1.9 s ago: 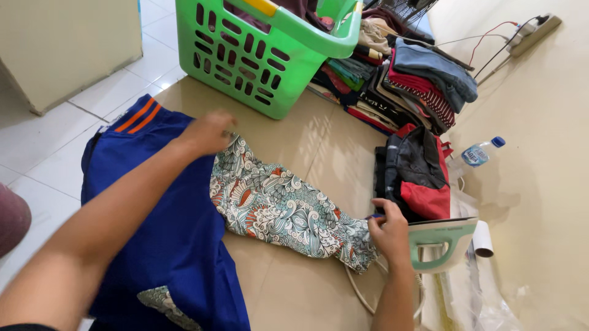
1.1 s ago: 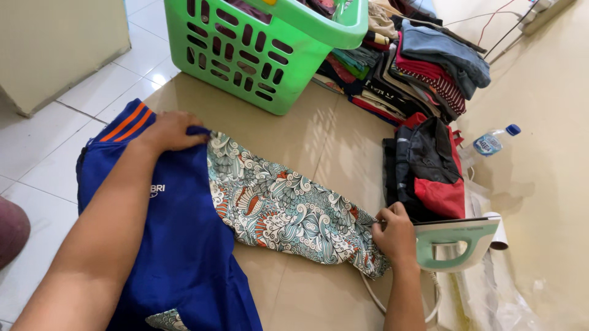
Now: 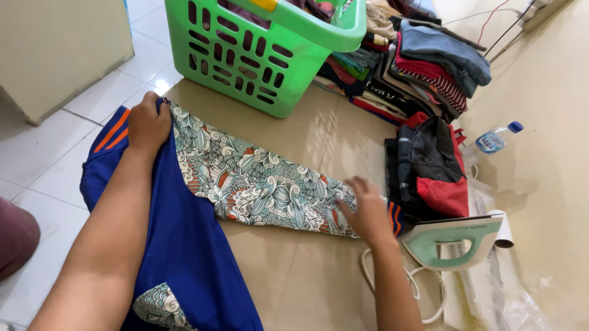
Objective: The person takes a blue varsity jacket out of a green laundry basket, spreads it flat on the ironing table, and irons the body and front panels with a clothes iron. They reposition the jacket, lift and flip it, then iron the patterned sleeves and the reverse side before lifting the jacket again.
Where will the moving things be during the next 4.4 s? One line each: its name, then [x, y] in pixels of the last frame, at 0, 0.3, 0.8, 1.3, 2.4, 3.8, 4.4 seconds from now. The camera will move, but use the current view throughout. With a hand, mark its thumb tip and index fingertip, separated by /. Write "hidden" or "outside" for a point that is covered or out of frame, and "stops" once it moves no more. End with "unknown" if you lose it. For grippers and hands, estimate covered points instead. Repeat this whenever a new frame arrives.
blue varsity jacket with patterned sleeves: [189, 207] [192, 207] [184, 205] [198, 211] stops
mint green and white clothes iron: [453, 242] [453, 242] [451, 241] [421, 229] [231, 169] [282, 181] [308, 187]
left hand: [169, 94]/[161, 93] [169, 96]/[163, 95] [180, 107]/[169, 103] [182, 95]/[174, 94] [173, 97]/[164, 99] [174, 95]/[165, 95] [214, 116]/[189, 106]
right hand: [340, 203]/[350, 181] [340, 220]/[351, 193] [462, 253]/[480, 259] [426, 229]/[439, 219] [216, 148]/[237, 142] [273, 159]/[287, 151] [301, 169]/[315, 160]

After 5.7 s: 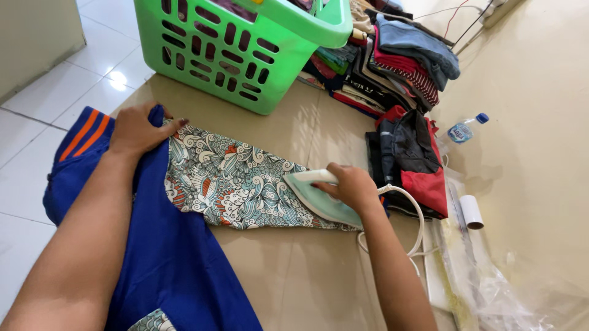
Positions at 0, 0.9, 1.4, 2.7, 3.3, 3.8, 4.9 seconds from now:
blue varsity jacket with patterned sleeves: [177, 219] [177, 222] [178, 224] [179, 223] [189, 225] [190, 225] [183, 227]
mint green and white clothes iron: [327, 196] [315, 199] [307, 178] [321, 192] [253, 167] [242, 173] [288, 180]
left hand: [189, 120]/[170, 111] [187, 123]/[171, 116] [185, 124]/[173, 114] [173, 107]/[165, 104] [159, 102]/[160, 99] [159, 101]/[162, 100] [166, 106]/[169, 103]
right hand: [315, 186]/[329, 176] [301, 196]/[312, 185] [291, 169]/[310, 161] [306, 184]/[322, 178] [232, 161]/[251, 150] [222, 168]/[238, 159] [268, 161]/[292, 158]

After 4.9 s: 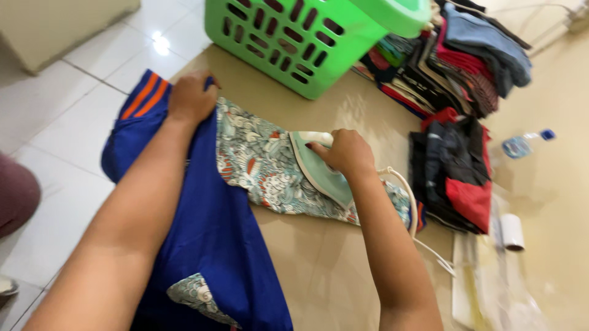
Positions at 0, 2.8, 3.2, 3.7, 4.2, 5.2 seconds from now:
blue varsity jacket with patterned sleeves: [219, 198] [200, 178] [213, 186] [207, 184] [205, 181] [79, 124]
mint green and white clothes iron: [324, 168] [508, 308] [540, 324] stops
left hand: [219, 77]/[222, 74] [212, 91]/[218, 87] [211, 86]/[218, 81] [218, 85]/[225, 74] [205, 99]/[196, 69] outside
right hand: [309, 147]/[332, 146] [510, 322]/outside [393, 211]/[400, 203] [369, 190]/[377, 171] [373, 182]/[383, 161] [485, 159]/[489, 153]

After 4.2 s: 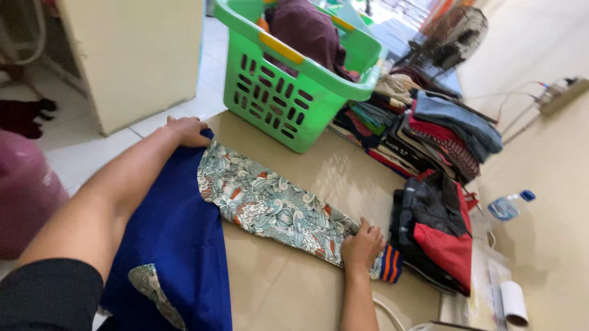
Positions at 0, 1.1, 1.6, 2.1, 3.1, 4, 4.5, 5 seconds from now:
blue varsity jacket with patterned sleeves: [201, 211] [116, 136] [238, 105] [284, 122] [253, 156] [233, 174] [235, 181] [238, 176]
mint green and white clothes iron: [446, 327] [446, 327] [446, 327] [446, 327] [446, 327] [446, 327] outside outside
left hand: [214, 147]/[212, 128] outside unknown
right hand: [355, 233]/[364, 213] [433, 198]/[433, 192] [463, 208]/[460, 199] [522, 228]/[516, 212] [494, 266]/[482, 248] [337, 329]/[356, 302] outside outside

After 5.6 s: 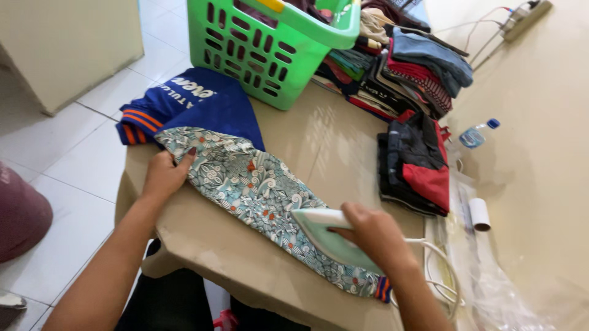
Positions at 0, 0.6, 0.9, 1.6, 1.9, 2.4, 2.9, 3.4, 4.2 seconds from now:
blue varsity jacket with patterned sleeves: [223, 149] [218, 148] [217, 148] [216, 146] [216, 143] [215, 144] [215, 143] [216, 143] [209, 142]
mint green and white clothes iron: [338, 237] [287, 209] [271, 193] [259, 213] [259, 195] [310, 229] [336, 246] [328, 237] [299, 221]
left hand: [193, 151]/[190, 154] [183, 150]/[185, 142] [184, 150]/[181, 138] [184, 149]/[171, 128] [184, 146]/[170, 122] [182, 146]/[166, 121] [180, 151]/[167, 128] [184, 154]/[170, 130] [163, 139]/[145, 128]
right hand: [336, 228]/[350, 212] [284, 201]/[298, 190] [264, 184]/[281, 173] [249, 203]/[264, 190] [248, 183]/[264, 172] [300, 210]/[314, 200] [329, 234]/[346, 227] [329, 235]/[347, 226] [284, 209]/[293, 194]

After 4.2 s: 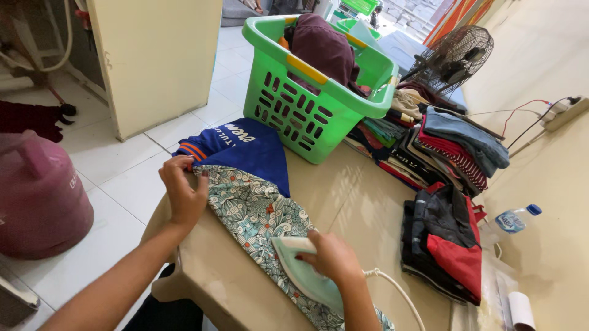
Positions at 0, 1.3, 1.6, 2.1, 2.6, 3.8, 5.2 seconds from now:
blue varsity jacket with patterned sleeves: [244, 182] [242, 164] [240, 160] [239, 165] [238, 198] [249, 186] [249, 181]
mint green and white clothes iron: [310, 271] [310, 280] [309, 280] [312, 282] [313, 280] [295, 239] [335, 293]
left hand: [207, 173]/[196, 162] [287, 209]/[287, 205] [280, 187]/[277, 185] [276, 170]/[278, 161] [263, 155]/[262, 152] [248, 194]/[250, 170] [250, 186]/[252, 161]
right hand: [298, 259]/[311, 246] [301, 271]/[315, 258] [301, 270]/[315, 257] [302, 270]/[317, 256] [302, 267]/[319, 256] [289, 220]/[308, 216] [328, 270]/[347, 266]

